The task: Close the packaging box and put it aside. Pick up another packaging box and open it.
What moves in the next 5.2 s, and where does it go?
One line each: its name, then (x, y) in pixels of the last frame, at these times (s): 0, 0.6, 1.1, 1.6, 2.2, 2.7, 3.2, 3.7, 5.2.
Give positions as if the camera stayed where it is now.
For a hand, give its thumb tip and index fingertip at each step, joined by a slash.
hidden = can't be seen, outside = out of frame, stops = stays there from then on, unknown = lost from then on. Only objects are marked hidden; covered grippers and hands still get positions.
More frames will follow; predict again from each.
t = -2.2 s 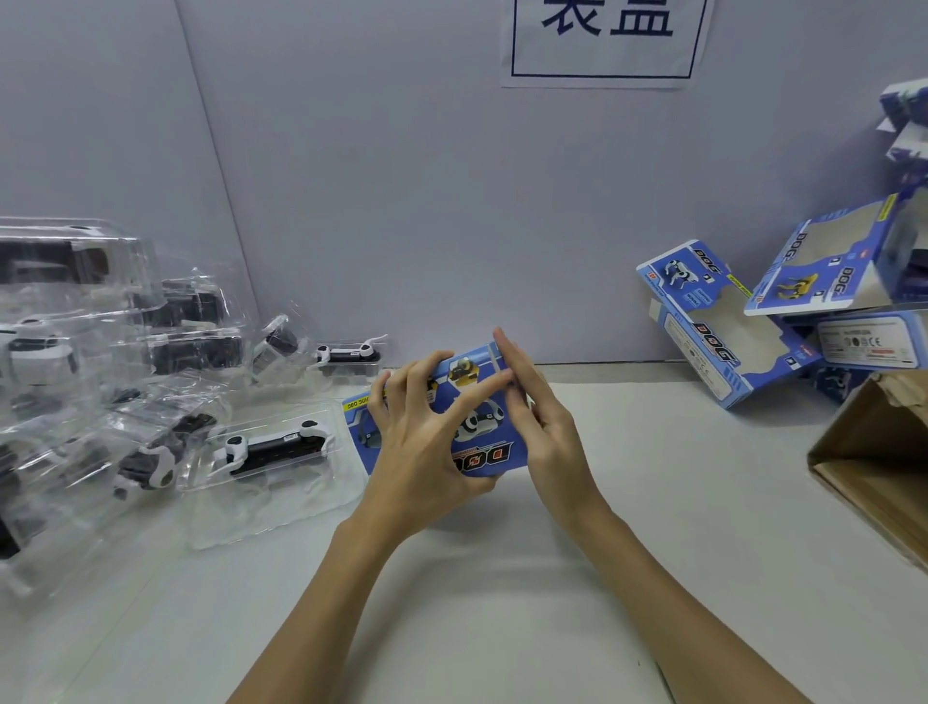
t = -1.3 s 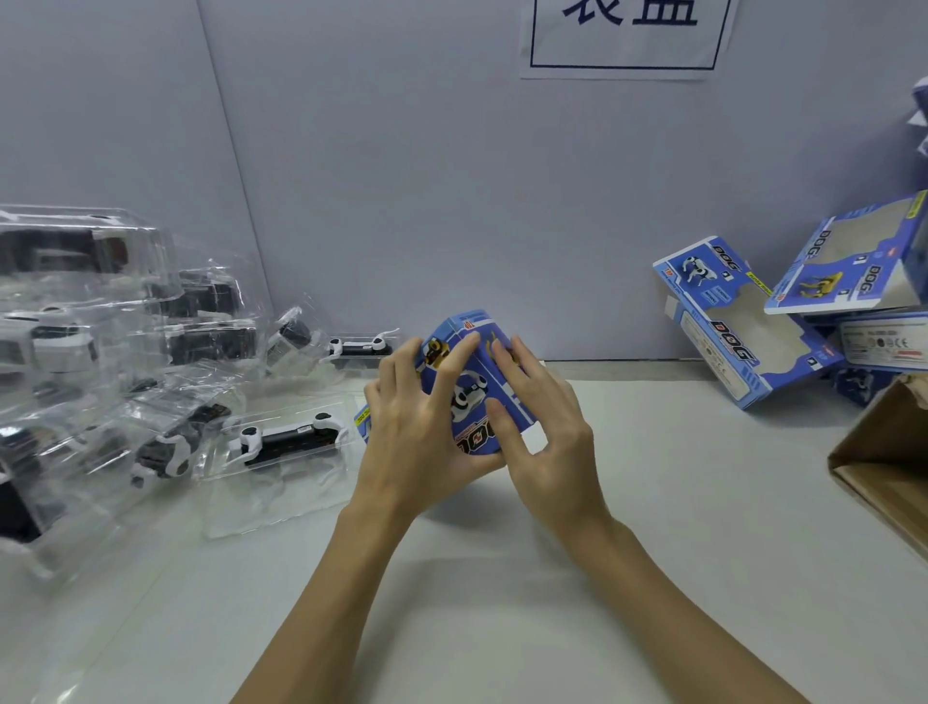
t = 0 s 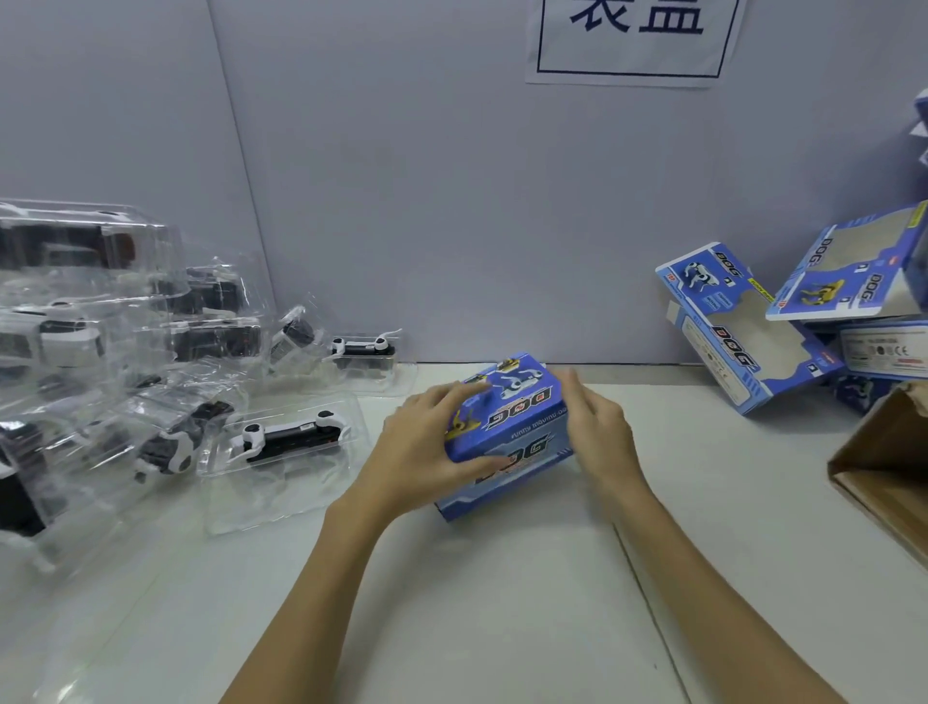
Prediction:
blue DOG toy box: (500, 435) (469, 417) (478, 389) (486, 391) (490, 411) (504, 411) (504, 401) outside outside
left hand: (510, 461)/(491, 380) (371, 350)/(399, 367) (425, 372)/(438, 373) (428, 372)/(444, 389) (457, 397)/(433, 378) (449, 385)/(444, 384) (399, 369)/(433, 382) (395, 377)/(443, 402) outside
right hand: (565, 367)/(543, 371) (514, 403)/(515, 371) (550, 376)/(550, 349) (555, 382)/(535, 374) (555, 381)/(551, 363) (568, 386)/(570, 348) (576, 385)/(562, 414) (922, 314)/(915, 345) unknown

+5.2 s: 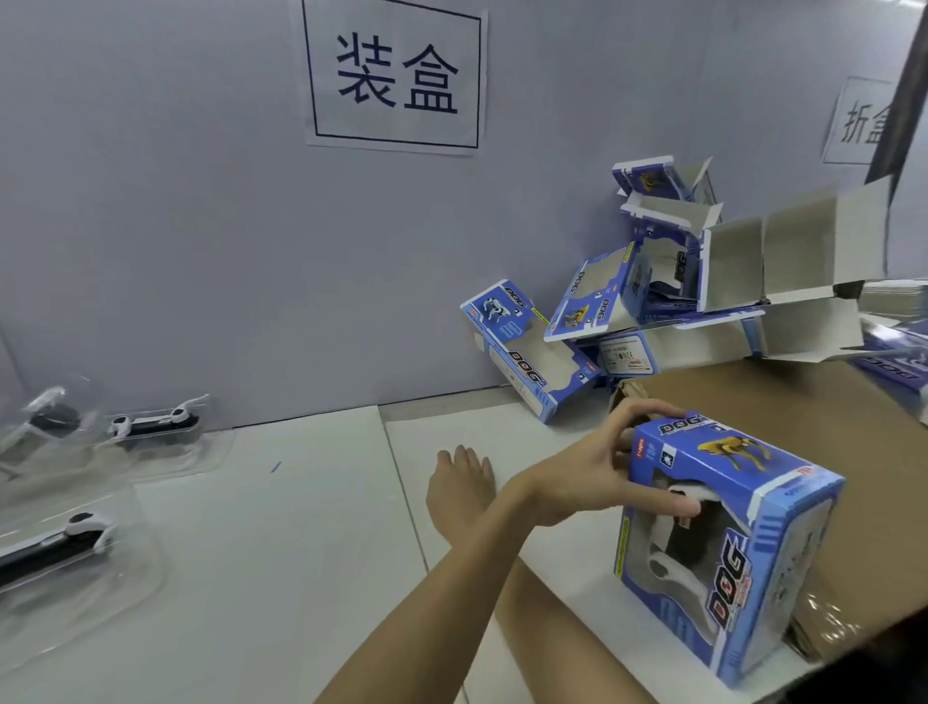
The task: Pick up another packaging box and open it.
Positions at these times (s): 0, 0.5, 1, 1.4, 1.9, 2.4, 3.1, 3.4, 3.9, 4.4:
blue DOG toy box: (722, 540) (741, 375) hidden hidden hidden hidden hidden hidden hidden hidden
blue DOG toy box: (534, 354) (534, 354) (522, 347) (454, 363) (328, 418) (279, 478) (286, 488) (287, 496) (285, 516) (276, 524)
left hand: (678, 503)/(681, 420) (696, 344)/(637, 348) (468, 363)/(481, 376) (421, 388)/(393, 394) (308, 469)/(312, 461) (283, 440)/(246, 399) (244, 432)/(255, 379) (258, 427)/(227, 389) (278, 449)/(249, 422) (265, 449)/(248, 427)

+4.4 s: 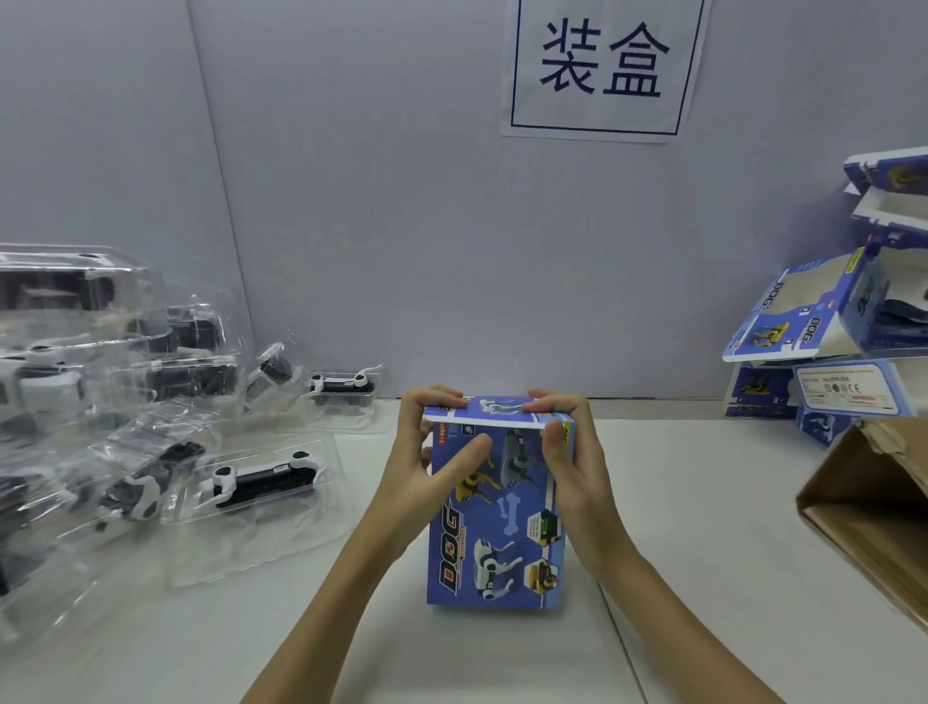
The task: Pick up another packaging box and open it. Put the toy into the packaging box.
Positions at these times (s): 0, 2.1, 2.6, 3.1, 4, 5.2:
blue DOG toy box: (497, 504) hidden (394, 452) (377, 448) (375, 440) (394, 442)
robot dog toy in clear tray: (264, 483) (286, 366) (440, 234) (502, 367) (506, 471) (476, 530)
right hand: (546, 420)/(529, 408) (340, 365)/(351, 324) (488, 254)/(513, 232) (537, 386)/(545, 366) (542, 459)/(538, 436) (509, 473)/(492, 480)

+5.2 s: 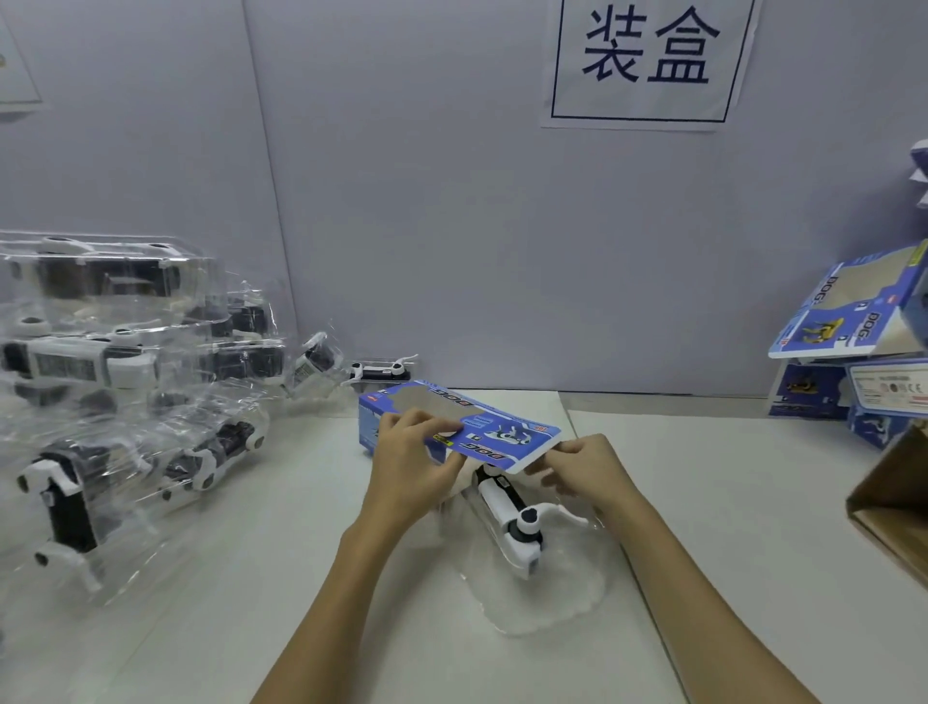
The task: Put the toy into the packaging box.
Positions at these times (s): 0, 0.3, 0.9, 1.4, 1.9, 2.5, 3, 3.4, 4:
blue DOG toy box: (442, 424) (466, 435) (460, 434) (476, 438) (484, 440) (484, 441) (497, 445) (497, 433) (496, 444)
robot dog toy in clear tray: (510, 517) (534, 566) (546, 524) (539, 527) (536, 526) (529, 521) (515, 502) (508, 464) (496, 389)
left hand: (463, 445)/(461, 421) (478, 455)/(477, 430) (457, 445)/(465, 419) (461, 439)/(481, 418) (514, 485)/(504, 446) (520, 518)/(512, 444) (530, 537)/(523, 447) (466, 451)/(477, 414) (476, 403)/(441, 349)
right hand: (545, 463)/(527, 469) (543, 463)/(523, 466) (553, 470)/(545, 463) (548, 457)/(556, 458) (570, 470)/(545, 456) (562, 465)/(551, 470) (593, 460)/(570, 459) (561, 423)/(538, 418) (551, 399)/(556, 366)

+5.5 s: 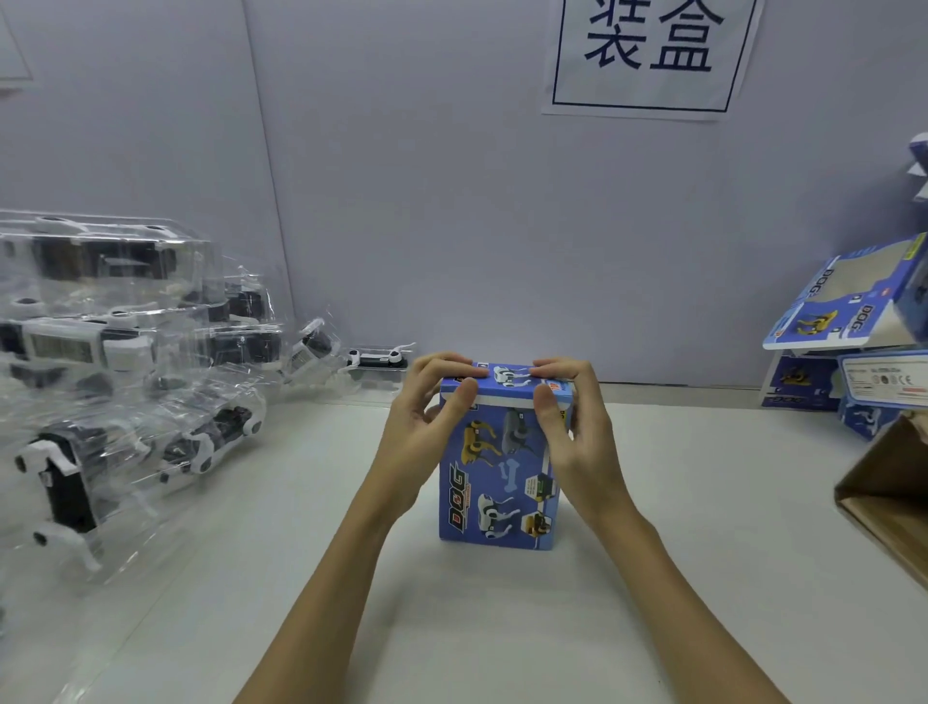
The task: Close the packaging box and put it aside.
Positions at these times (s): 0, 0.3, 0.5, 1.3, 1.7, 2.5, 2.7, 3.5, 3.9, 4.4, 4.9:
blue DOG toy box: (502, 459) (491, 447) (492, 431) (457, 425) (456, 428) (454, 426) (446, 414) (446, 413) (454, 426) (495, 420) (475, 428)
left hand: (465, 383)/(475, 369) (459, 371)/(440, 352) (481, 379)/(448, 343) (519, 478)/(495, 356) (523, 479)/(501, 359) (522, 475)/(518, 378) (502, 456)/(484, 358) (508, 449)/(482, 356) (526, 468)/(489, 352) (482, 439)/(425, 364) (445, 364)/(493, 385)
right hand: (544, 389)/(539, 372) (526, 390)/(526, 363) (529, 388)/(541, 355) (521, 398)/(523, 352) (529, 396)/(528, 354) (525, 394)/(518, 346) (508, 409)/(502, 359) (488, 426)/(503, 365) (500, 417)/(522, 356) (537, 407)/(570, 384) (514, 392)/(493, 371)

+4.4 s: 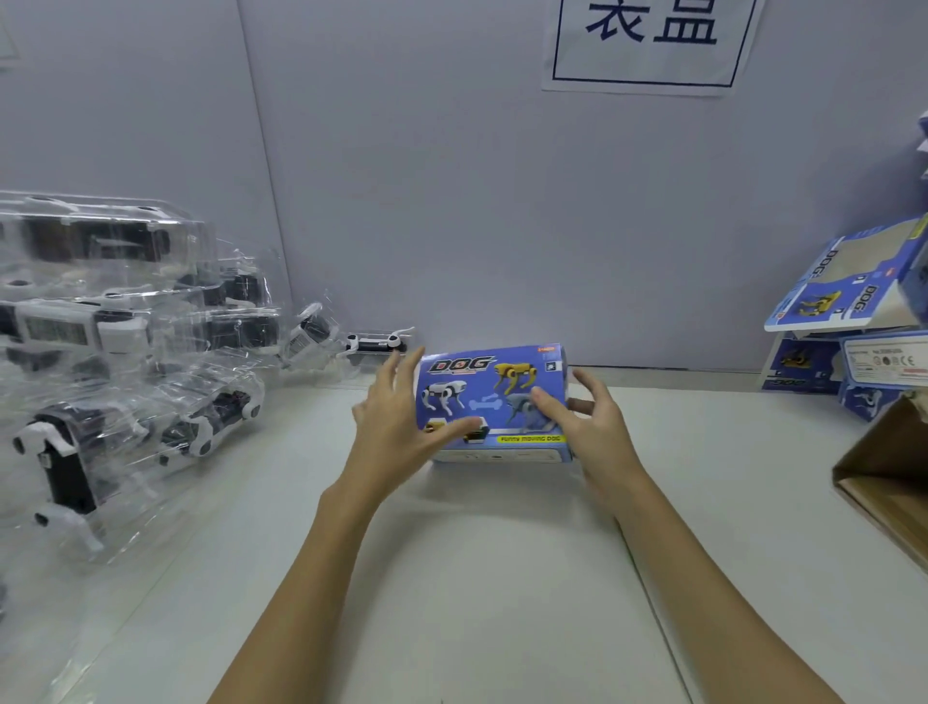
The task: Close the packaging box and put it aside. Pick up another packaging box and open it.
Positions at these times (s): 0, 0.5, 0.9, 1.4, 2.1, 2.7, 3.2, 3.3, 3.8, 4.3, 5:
blue DOG toy box: (493, 402) (473, 409) (480, 407) (501, 381) (492, 395) (500, 421) outside outside hidden hidden hidden
robot dog toy in clear tray: hidden hidden (493, 396) (504, 377) (492, 381) (499, 409) outside outside hidden hidden hidden
blue DOG toy box: (853, 276) (853, 276) (853, 276) (853, 276) (853, 276) (853, 276) (853, 276) (853, 276) (864, 278) (701, 336) (508, 432)
left hand: (480, 420)/(423, 347) (443, 345)/(492, 367) (396, 346)/(469, 369) (449, 368)/(443, 370) (425, 374)/(448, 383) (431, 368)/(441, 367) (389, 362)/(434, 382) (401, 363)/(444, 388) (415, 364)/(460, 397) (449, 377)/(481, 402) (477, 364)/(427, 313)
right hand: (535, 389)/(569, 366) (512, 373)/(491, 352) (531, 383)/(535, 352) (559, 378)/(550, 372) (545, 385)/(544, 384) (560, 401)/(557, 436) (870, 339)/(880, 369) outside (764, 341)/(790, 311) (705, 351)/(701, 304) (562, 368)/(586, 309)

